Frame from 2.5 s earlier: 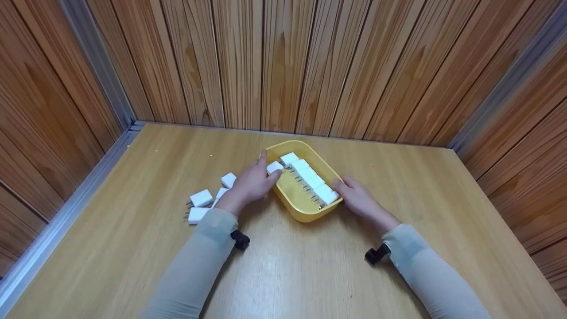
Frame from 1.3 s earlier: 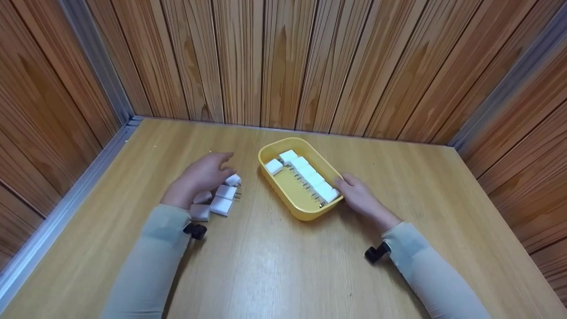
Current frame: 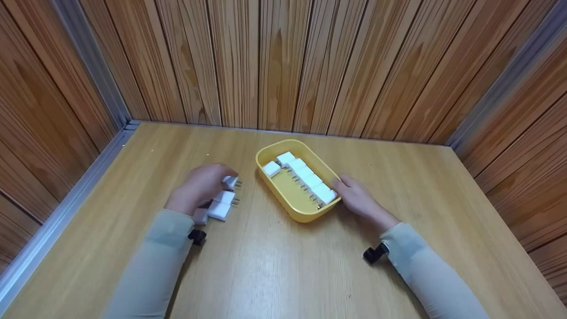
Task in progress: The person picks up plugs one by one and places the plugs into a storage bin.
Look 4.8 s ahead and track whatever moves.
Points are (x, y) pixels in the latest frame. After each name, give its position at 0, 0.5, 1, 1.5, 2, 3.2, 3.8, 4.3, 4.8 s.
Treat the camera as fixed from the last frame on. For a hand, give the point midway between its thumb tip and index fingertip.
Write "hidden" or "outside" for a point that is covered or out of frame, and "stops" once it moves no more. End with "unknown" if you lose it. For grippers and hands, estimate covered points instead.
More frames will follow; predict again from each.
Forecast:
white plug adapter: (229, 182) (231, 181) (233, 180) (235, 179) (237, 176) (262, 161) (278, 161) (286, 165) (288, 170)
left hand: (235, 183) (239, 182) (238, 183) (241, 183) (243, 182) (269, 163) (284, 162) (293, 167) (290, 176)

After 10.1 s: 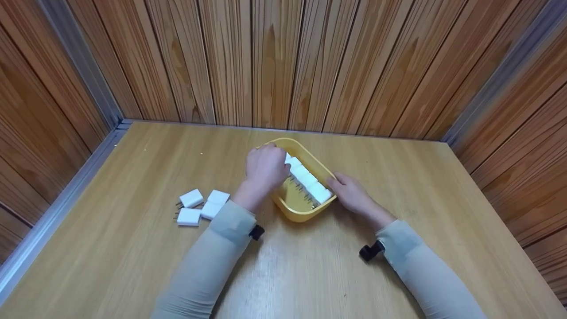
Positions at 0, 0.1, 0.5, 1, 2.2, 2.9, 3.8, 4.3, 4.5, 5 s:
white plug adapter: (219, 198) (219, 198) (219, 198) (219, 198) (219, 198) (225, 197) (227, 190) stops
left hand: (288, 166) (288, 165) (282, 168) (270, 169) (234, 193) (229, 201) (234, 193) (231, 195) stops

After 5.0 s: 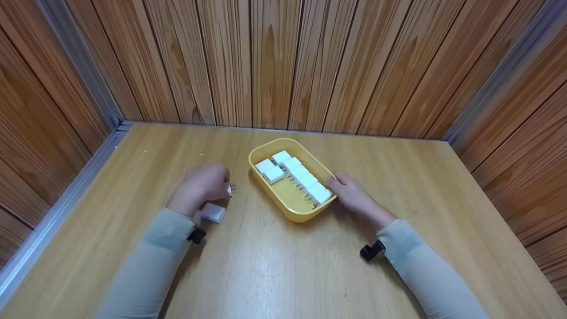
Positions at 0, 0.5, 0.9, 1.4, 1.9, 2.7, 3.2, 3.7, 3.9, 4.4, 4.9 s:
white plug adapter: (228, 190) (231, 183) (233, 177) (239, 167) (245, 164) (270, 165) (283, 165) (286, 170) (287, 173) (287, 177) (287, 179)
left hand: (229, 193) (234, 187) (235, 183) (245, 171) (251, 167) (274, 168) (286, 170) (287, 177) (288, 177) stops

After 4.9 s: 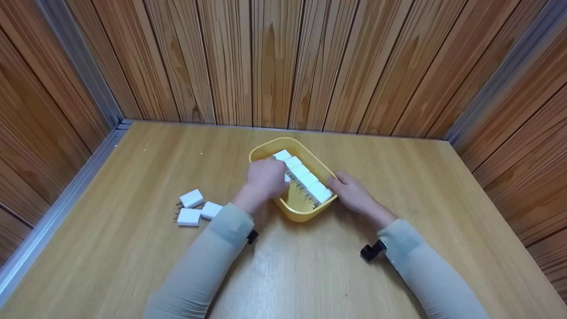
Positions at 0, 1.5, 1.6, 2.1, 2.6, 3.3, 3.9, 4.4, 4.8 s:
left hand: (288, 181) (287, 180) (288, 181) (291, 182) (290, 175) (284, 158) (263, 159) (239, 170) (230, 173)

